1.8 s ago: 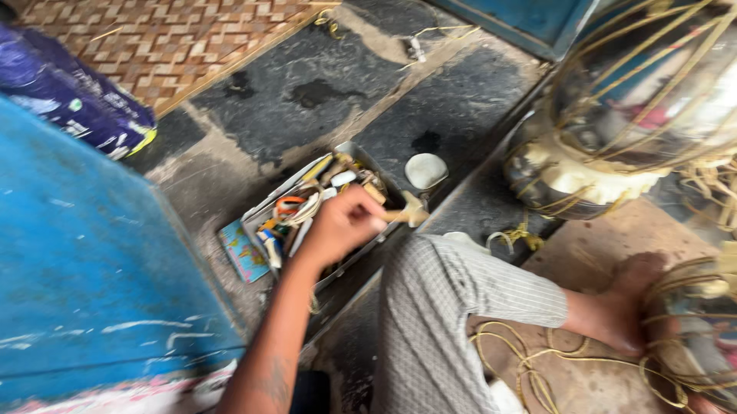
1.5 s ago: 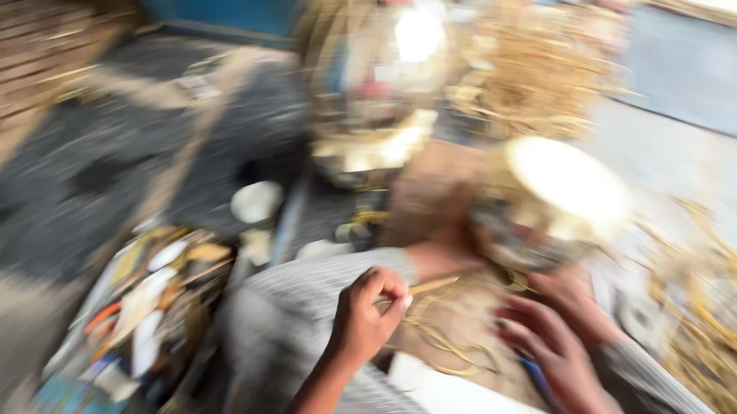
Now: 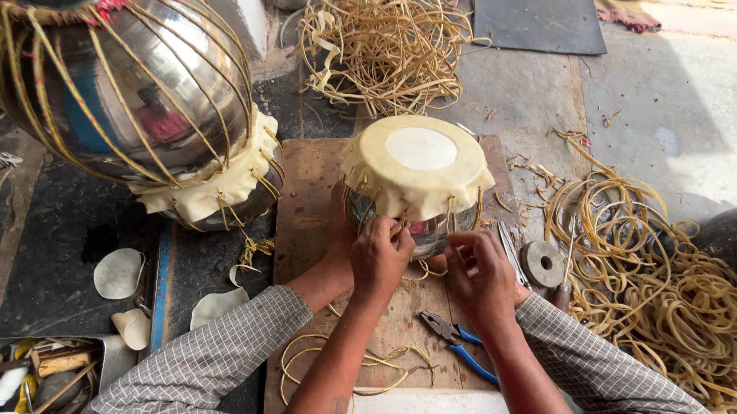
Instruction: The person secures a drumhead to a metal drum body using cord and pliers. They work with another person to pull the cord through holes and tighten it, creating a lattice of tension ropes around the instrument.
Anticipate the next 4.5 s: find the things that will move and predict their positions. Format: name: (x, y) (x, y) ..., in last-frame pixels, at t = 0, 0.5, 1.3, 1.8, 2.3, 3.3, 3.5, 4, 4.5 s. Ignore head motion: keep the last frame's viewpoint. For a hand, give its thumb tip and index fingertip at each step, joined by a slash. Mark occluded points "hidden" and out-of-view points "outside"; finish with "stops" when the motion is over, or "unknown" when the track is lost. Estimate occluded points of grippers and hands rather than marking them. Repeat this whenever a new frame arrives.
small metal drum with cream drumhead: (415, 184) (418, 191) (412, 179) (407, 212) (404, 189) (409, 200) (408, 198) (419, 204) (412, 192)
long metal scissors: (512, 259) (512, 259) (512, 259) (512, 259) (512, 259) hidden hidden (513, 266) (512, 233)
yellow lacing cord: (351, 362) (351, 362) (351, 362) (364, 356) (352, 342) (341, 350) stops
left hand: (403, 228)/(393, 227) (404, 241)/(396, 234) (397, 198)/(389, 211) (400, 264)/(392, 214) (356, 267)/(357, 251) (397, 243)/(383, 197) (415, 218)/(415, 199) (404, 219)/(393, 215) (402, 234)/(391, 231)
right hand: (449, 252)/(454, 244) (422, 223)/(430, 188) (415, 188)/(423, 156) (425, 194)/(431, 171) (422, 221)/(420, 195) (429, 209)/(428, 202) (471, 199)/(459, 199) (520, 273)/(517, 269) (517, 241)/(517, 241)

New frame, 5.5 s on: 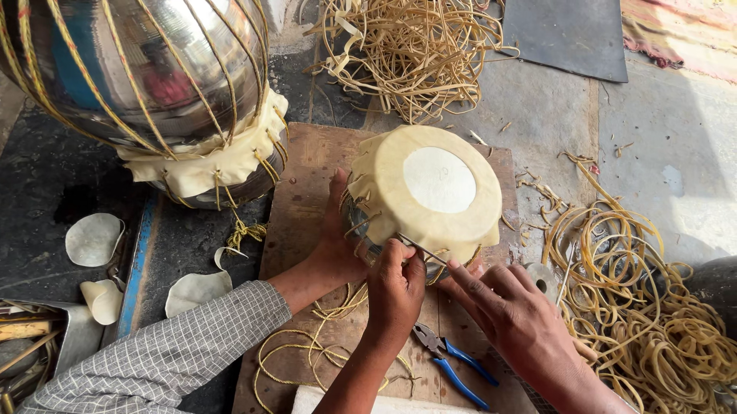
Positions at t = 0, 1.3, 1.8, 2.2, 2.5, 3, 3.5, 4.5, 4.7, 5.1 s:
long metal scissors: (443, 263) (416, 247) (433, 261) (533, 275) (526, 283) (540, 294) stops
short rawhide strip: hidden hidden hidden hidden hidden (406, 406) (486, 337) (483, 358) stops
yellow lacing cord: (322, 351) (322, 351) (322, 351) (322, 351) (322, 351) (322, 351) (322, 351) (322, 351) (322, 351) (370, 352)
left hand: (395, 253)/(346, 176) (414, 250)/(405, 257) (413, 253)/(403, 253) (406, 245)/(387, 235) (400, 249)/(379, 235) (397, 259)/(387, 257) (405, 244)/(396, 256) (430, 148)/(419, 154) (432, 141)/(421, 147) (429, 144)/(418, 152)
right hand: (467, 306)/(453, 261) (450, 286)/(423, 241) (456, 300)/(441, 258) (540, 286)/(542, 270) (519, 291)/(519, 274) (445, 412)/(453, 406) (504, 368)/(492, 351) (463, 364)/(456, 340) (408, 353)/(400, 328) (399, 339)/(401, 343)

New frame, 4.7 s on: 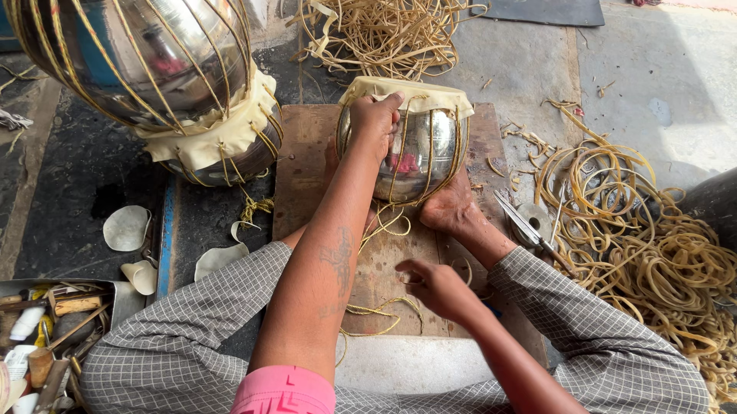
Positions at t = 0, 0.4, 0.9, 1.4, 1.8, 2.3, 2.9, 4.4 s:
short rawhide strip: (468, 273) (468, 273) (457, 261) (446, 250) (438, 241) (401, 216) stops
yellow lacing cord: (368, 310) (374, 296) (385, 298) (382, 302) (320, 283) stops
left hand: (403, 95)/(395, 103) (399, 98)/(391, 107) (404, 100)/(397, 109) (399, 134)/(395, 132) (396, 179)/(395, 180) (400, 181)/(401, 187) (399, 182)/(397, 184) (402, 188)/(401, 192)
right hand: (404, 286)/(396, 266) (401, 284)/(403, 288) (440, 313)/(430, 298) (412, 352)/(402, 302) (419, 183)/(420, 176) (409, 184)/(408, 175) (406, 215)/(414, 198) (414, 180)/(417, 171)

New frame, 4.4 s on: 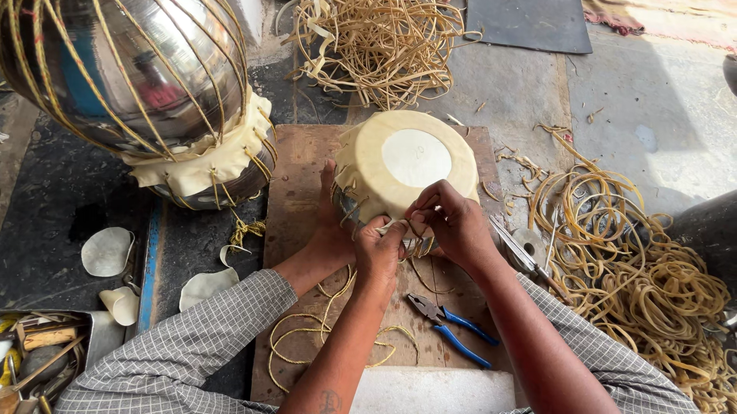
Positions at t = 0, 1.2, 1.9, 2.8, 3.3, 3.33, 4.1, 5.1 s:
short rawhide strip: (413, 253) (417, 242) (418, 236) (382, 241) (377, 238) (377, 237) (405, 236) (404, 226)
yellow lacing cord: (325, 336) (325, 336) (325, 336) (325, 336) (350, 330) (350, 331) (343, 341) (343, 341)
left hand: (405, 221)/(404, 226) (405, 231)/(395, 217) (403, 219)/(396, 214) (354, 270)/(348, 269) (349, 266)/(342, 265) (349, 266)/(343, 265) (395, 281)/(389, 284) (390, 235)/(386, 243)
right hand: (420, 216)/(423, 208) (411, 199)/(423, 193) (409, 197)/(420, 193) (526, 238)/(538, 230) (347, 338)/(351, 323) (355, 340)/(358, 326) (413, 267)/(419, 257) (431, 220)/(438, 201)

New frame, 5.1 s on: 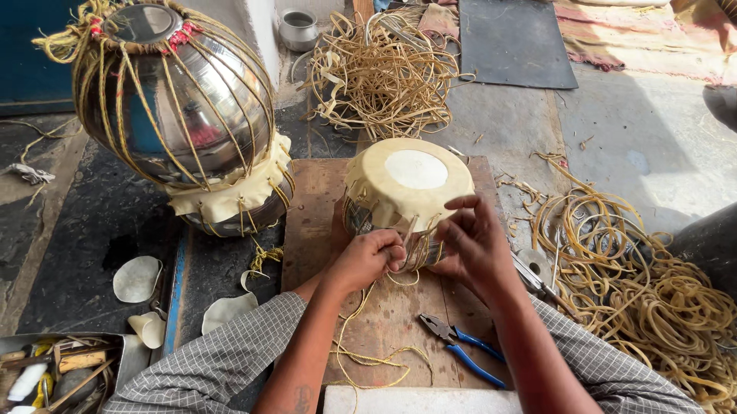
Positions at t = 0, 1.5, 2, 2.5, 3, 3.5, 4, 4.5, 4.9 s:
short rawhide strip: (417, 239) (419, 216) (416, 230) (412, 234) (412, 239) (423, 211) (417, 230) (420, 234) (419, 227)
left hand: (404, 247)/(401, 255) (394, 229)/(391, 235) (404, 236)/(406, 237) (410, 229)/(408, 236) (413, 225)/(415, 219) (411, 227)/(414, 212) (415, 240)/(416, 238) (381, 230)/(376, 233) (412, 210)/(406, 236)
right hand: (442, 231)/(447, 215) (451, 217)/(453, 218) (429, 242)/(435, 241) (422, 246)/(411, 250) (414, 266)/(412, 258) (431, 201)/(432, 194) (417, 246)/(432, 240) (444, 268)/(447, 263) (441, 265)/(442, 273)

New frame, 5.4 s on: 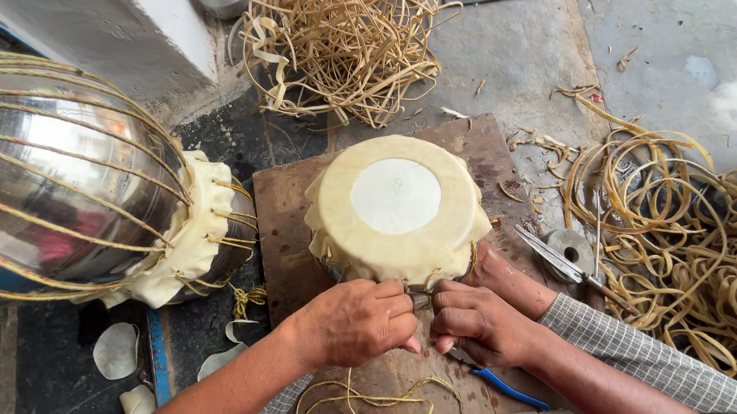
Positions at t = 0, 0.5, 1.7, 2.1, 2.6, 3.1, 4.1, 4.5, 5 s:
long metal scissors: (570, 268) (570, 268) (549, 237) (415, 304) (397, 298) (481, 288) (619, 274) stops
short rawhide strip: (419, 292) (418, 286) (380, 260) (380, 269) (386, 285) (351, 302) (422, 404) stops
left hand: (418, 354)/(390, 333) (417, 324)/(392, 315) (380, 294)/(391, 300) (385, 302)/(389, 311) (389, 322)/(385, 327) (340, 347)/(343, 351) (389, 244)/(377, 247) (398, 255)/(392, 252) (404, 244)/(407, 247)
right hand: (432, 352)/(443, 336) (424, 333)/(430, 328) (549, 261)/(553, 249) (427, 324)/(440, 318) (408, 324)/(421, 322) (484, 319)/(490, 323) (406, 237)/(423, 225) (451, 238)/(463, 228) (487, 379)/(482, 347)

